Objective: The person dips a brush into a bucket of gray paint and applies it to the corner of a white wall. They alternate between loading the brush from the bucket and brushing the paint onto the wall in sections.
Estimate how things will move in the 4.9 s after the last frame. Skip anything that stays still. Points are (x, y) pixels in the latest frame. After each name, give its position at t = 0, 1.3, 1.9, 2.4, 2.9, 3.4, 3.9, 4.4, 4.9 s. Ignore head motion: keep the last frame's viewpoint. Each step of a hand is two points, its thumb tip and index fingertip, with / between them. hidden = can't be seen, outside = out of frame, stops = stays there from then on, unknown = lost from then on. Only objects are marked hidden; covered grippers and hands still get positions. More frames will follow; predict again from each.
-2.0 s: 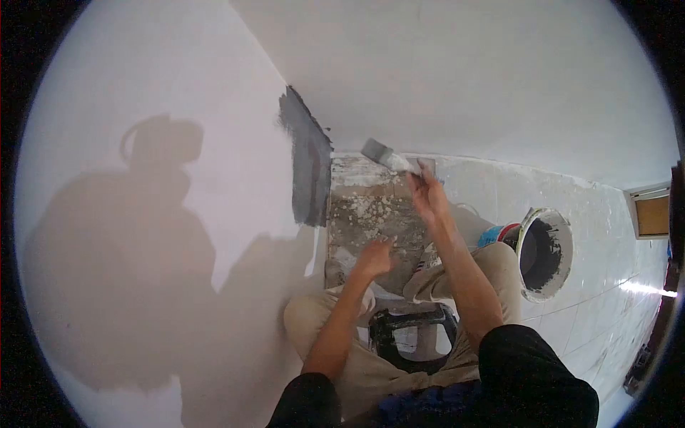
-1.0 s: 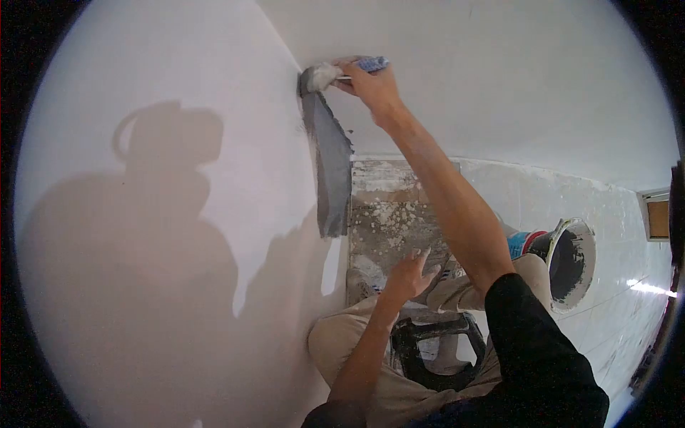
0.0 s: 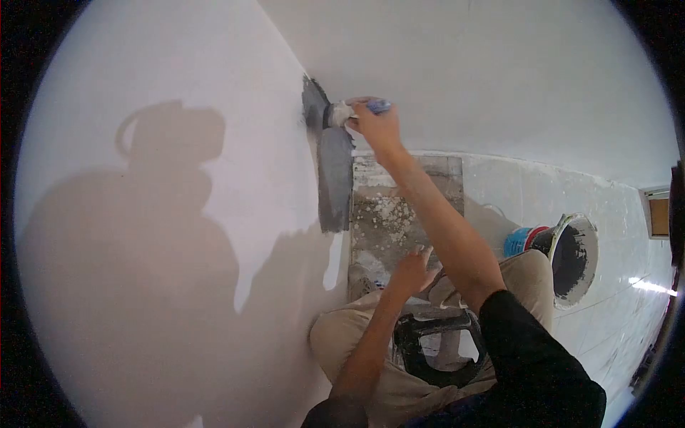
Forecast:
paintbrush with blue patterned handle: (351, 110) (327, 87) (354, 109) (351, 130) (436, 149) (597, 295) (578, 263) (564, 256) (595, 270)
left hand: (438, 271)/(428, 248) (441, 265)/(429, 245) (442, 268)/(431, 245) (436, 269)/(429, 252) (438, 268)/(428, 250) (548, 283)/(543, 288) (573, 280)/(547, 259) unknown
right hand: (354, 103)/(351, 104) (330, 87)/(323, 86) (359, 103)/(353, 100) (353, 122)/(348, 120) (458, 148)/(444, 140) (604, 306)/(600, 297) (575, 275)/(577, 264) (561, 272)/(559, 261) (599, 278)/(596, 273)

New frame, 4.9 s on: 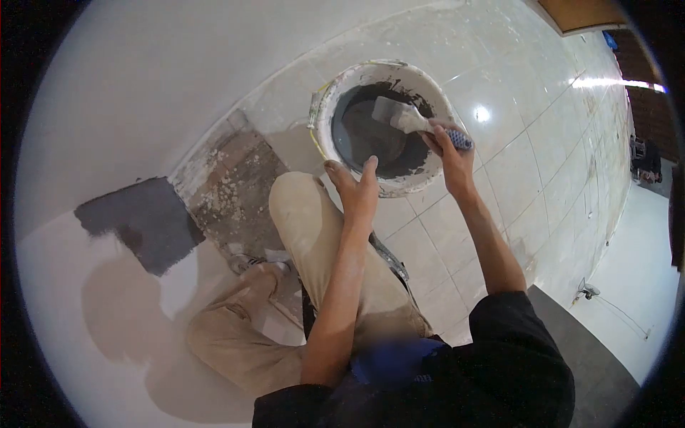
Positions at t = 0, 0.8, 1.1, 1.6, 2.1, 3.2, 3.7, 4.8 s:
paintbrush with blue patterned handle: (418, 123) (382, 124) (385, 121) (398, 130) (394, 154) (407, 126) (421, 131) (114, 193)
right hand: (434, 128)/(426, 125) (387, 122)/(386, 119) (392, 119)/(392, 117) (419, 114)/(410, 123) (393, 155)/(397, 147) (424, 130)/(421, 125) (435, 140)/(432, 134) (121, 196)/(120, 178)

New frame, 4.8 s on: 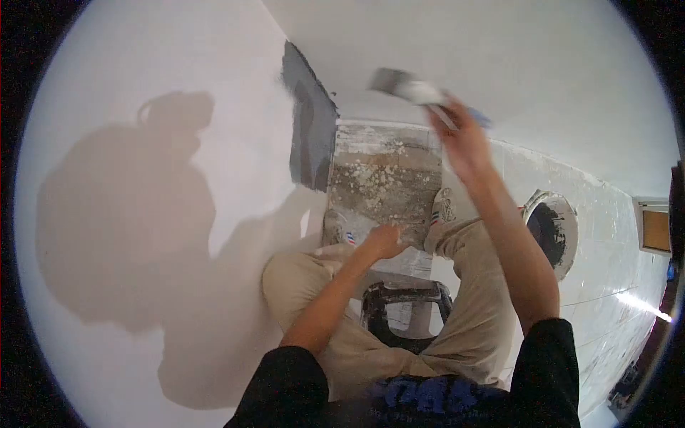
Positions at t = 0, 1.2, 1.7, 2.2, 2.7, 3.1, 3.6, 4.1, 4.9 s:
paintbrush with blue patterned handle: (427, 95) (321, 97) (314, 85) (308, 81) (338, 103) (332, 111) (315, 105) (303, 103) (304, 96)
left hand: (408, 246)/(404, 226) (419, 242)/(415, 226) (420, 246)/(418, 224) (419, 240)/(420, 221) (411, 242)/(412, 228) (414, 236)/(417, 220) stops
right hand: (446, 110)/(442, 95) (326, 91)/(327, 93) (318, 79)/(320, 81) (313, 75)/(315, 75) (353, 87)/(350, 101) (337, 97)/(336, 106) (320, 89)/(321, 101) (307, 82)/(308, 95) (303, 77)/(304, 90)

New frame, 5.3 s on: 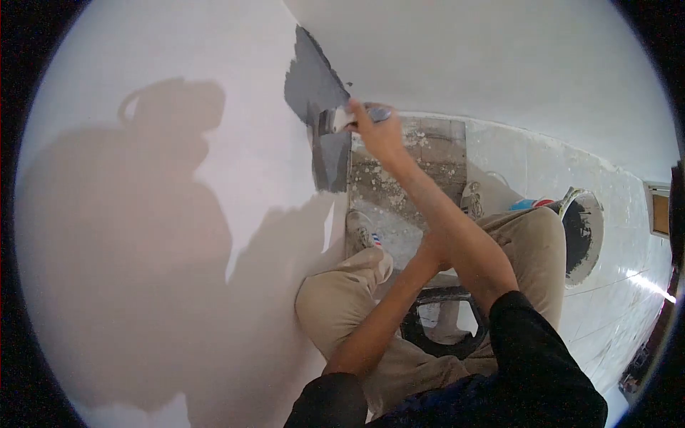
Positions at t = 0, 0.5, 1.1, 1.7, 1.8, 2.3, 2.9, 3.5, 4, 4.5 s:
paintbrush with blue patterned handle: (351, 118) (329, 119) (324, 100) (370, 129) (373, 129) (373, 139) (340, 120) (320, 113) (322, 100) (335, 89)
left hand: (460, 253)/(459, 229) (458, 249)/(458, 228) (466, 252)/(465, 225) (440, 240)/(430, 218) (435, 245)/(423, 223) (442, 262)/(438, 241) (454, 254)/(455, 233) (452, 257)/(451, 235) (451, 256)/(450, 231) (454, 255)/(452, 228)
right hand: (350, 99)/(347, 110) (331, 101)/(332, 112) (332, 84)/(326, 101) (375, 136)/(379, 125) (380, 134)/(385, 122) (381, 132)/(381, 134) (339, 110)/(342, 111) (324, 109)/(326, 109) (328, 94)/(324, 98) (338, 84)/(338, 89)

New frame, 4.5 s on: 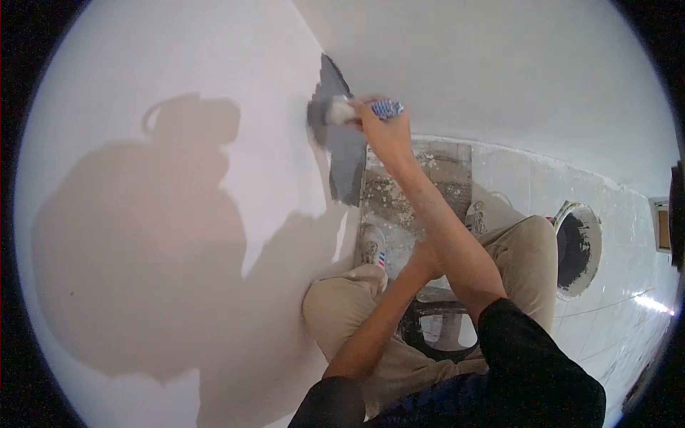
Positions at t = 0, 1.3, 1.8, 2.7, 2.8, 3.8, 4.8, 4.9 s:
paintbrush with blue patterned handle: (352, 110) (340, 94) (341, 87) (335, 80) (345, 81) (340, 110) (337, 88) (329, 74)
right hand: (354, 107)/(354, 111) (345, 87)/(346, 89) (347, 80)/(346, 83) (338, 72)/(335, 78) (346, 73)/(341, 78) (340, 99)/(342, 101) (341, 77)/(342, 79) (335, 67)/(335, 69)

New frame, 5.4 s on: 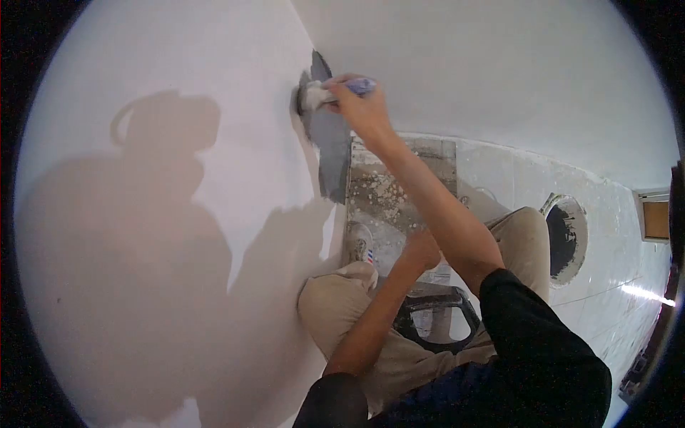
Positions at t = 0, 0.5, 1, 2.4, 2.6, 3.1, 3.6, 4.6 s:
paintbrush with blue patterned handle: (330, 93) (323, 121) (568, 180) (546, 239) (560, 238) (569, 254) (574, 253) (357, 145)
left hand: (445, 246)/(442, 232) (445, 250)/(444, 228) (445, 247)/(436, 248) (559, 249)/(529, 240) (558, 248)/(530, 239) (562, 249)/(534, 237) (532, 245)/(531, 228) (439, 252)/(437, 240)
right hand: (334, 88)/(331, 92) (323, 115)/(326, 116) (585, 196)/(576, 185) (545, 254)/(542, 242) (561, 245)/(560, 238) (576, 259)/(574, 255) (581, 267)/(579, 260) (359, 144)/(356, 143)

